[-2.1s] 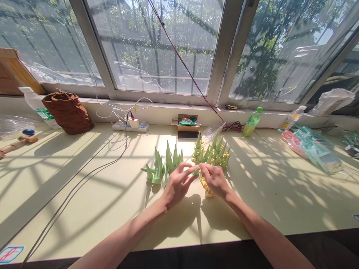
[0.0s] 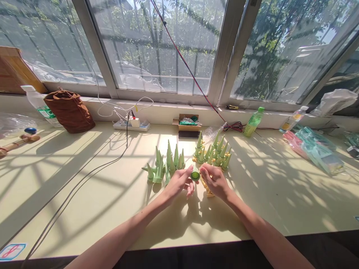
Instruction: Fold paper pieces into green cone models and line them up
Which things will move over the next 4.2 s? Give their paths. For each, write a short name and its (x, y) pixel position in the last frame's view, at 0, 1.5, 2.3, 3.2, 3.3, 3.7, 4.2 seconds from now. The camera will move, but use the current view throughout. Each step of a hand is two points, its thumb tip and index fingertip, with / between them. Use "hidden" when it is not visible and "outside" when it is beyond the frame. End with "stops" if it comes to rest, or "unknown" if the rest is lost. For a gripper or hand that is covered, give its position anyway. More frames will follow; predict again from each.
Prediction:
green paper cone: (195, 176) (196, 173) (197, 167) (198, 174) (197, 171) (197, 169) (195, 171)
left hand: (193, 166)/(198, 184) (195, 170)/(195, 185) (198, 175)/(195, 167) (197, 171)/(197, 177) (199, 174)/(197, 176) (200, 179)/(198, 171) (193, 166)/(195, 183)

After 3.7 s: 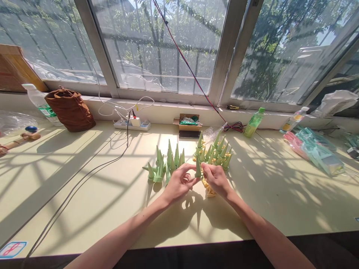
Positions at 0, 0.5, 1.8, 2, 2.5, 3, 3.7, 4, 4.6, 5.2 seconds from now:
green paper cone: (198, 169) (196, 171) (197, 167) (199, 166) (197, 176) (198, 169) (199, 176) (197, 174) (200, 166) (199, 176)
left hand: (201, 179)/(199, 171) (193, 166)/(196, 182) (199, 174)/(195, 166) (195, 166)/(195, 176) (196, 169)/(198, 178) (200, 178)/(200, 170) (198, 171)/(196, 182) (201, 176)/(195, 171) (195, 166)/(196, 179) (197, 172)/(197, 181)

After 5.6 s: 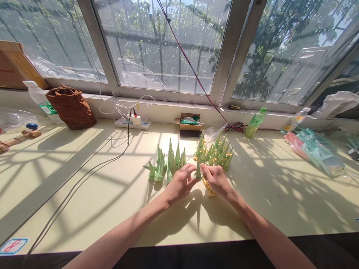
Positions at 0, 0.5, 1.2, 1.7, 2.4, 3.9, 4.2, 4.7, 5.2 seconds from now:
left hand: (200, 178)/(202, 174) (195, 167)/(195, 186) (201, 178)/(198, 170) (195, 165)/(197, 177) (204, 180)/(199, 177) (201, 180)/(200, 172) (200, 176)/(201, 171) (199, 168)/(203, 180) (203, 178)/(198, 183)

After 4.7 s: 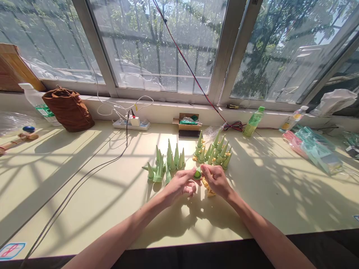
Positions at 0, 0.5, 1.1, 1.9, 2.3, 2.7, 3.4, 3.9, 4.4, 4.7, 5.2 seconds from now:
green paper cone: (197, 174) (197, 171) (197, 171) (196, 166) (196, 166) (199, 166) (196, 169) (196, 169) (194, 166) (191, 166) (193, 172)
left hand: (198, 168)/(202, 180) (201, 178)/(197, 184) (197, 176)/(201, 167) (197, 174)/(197, 160) (197, 173)/(195, 163) (200, 174)/(203, 166) (196, 169)/(196, 176) (198, 171)/(197, 177) (197, 168)/(196, 173) (195, 169)/(193, 168) (195, 175)/(194, 178)
right hand: (201, 167)/(205, 180) (201, 167)/(209, 180) (202, 163)/(207, 181) (199, 167)/(205, 175) (199, 169)/(204, 176) (198, 173)/(208, 180) (197, 178)/(204, 182) (196, 180)/(205, 185) (196, 176)/(203, 181) (197, 173)/(201, 177) (209, 159)/(207, 166)

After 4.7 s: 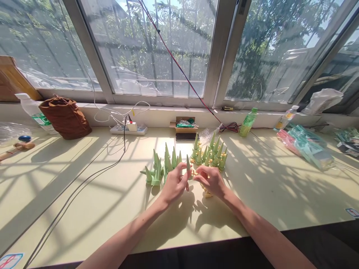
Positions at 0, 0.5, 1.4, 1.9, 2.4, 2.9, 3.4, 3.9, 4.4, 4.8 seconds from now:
green paper cone: (188, 169) (191, 175) (189, 176) (189, 175) (190, 176) (186, 168) stops
left hand: (193, 172)/(191, 171) (192, 178)/(192, 180) (193, 179)/(193, 169) (192, 180)/(194, 170) (191, 180)/(193, 179) (193, 174)/(191, 167) (191, 169)/(190, 163) (191, 170)/(191, 163) stops
right hand: (194, 175)/(198, 179) (206, 161)/(204, 168) (202, 170)/(200, 174) (198, 168)/(198, 170) (199, 170)/(195, 170) (202, 168)/(200, 168) (202, 167)/(200, 168) (199, 172)/(197, 171) stops

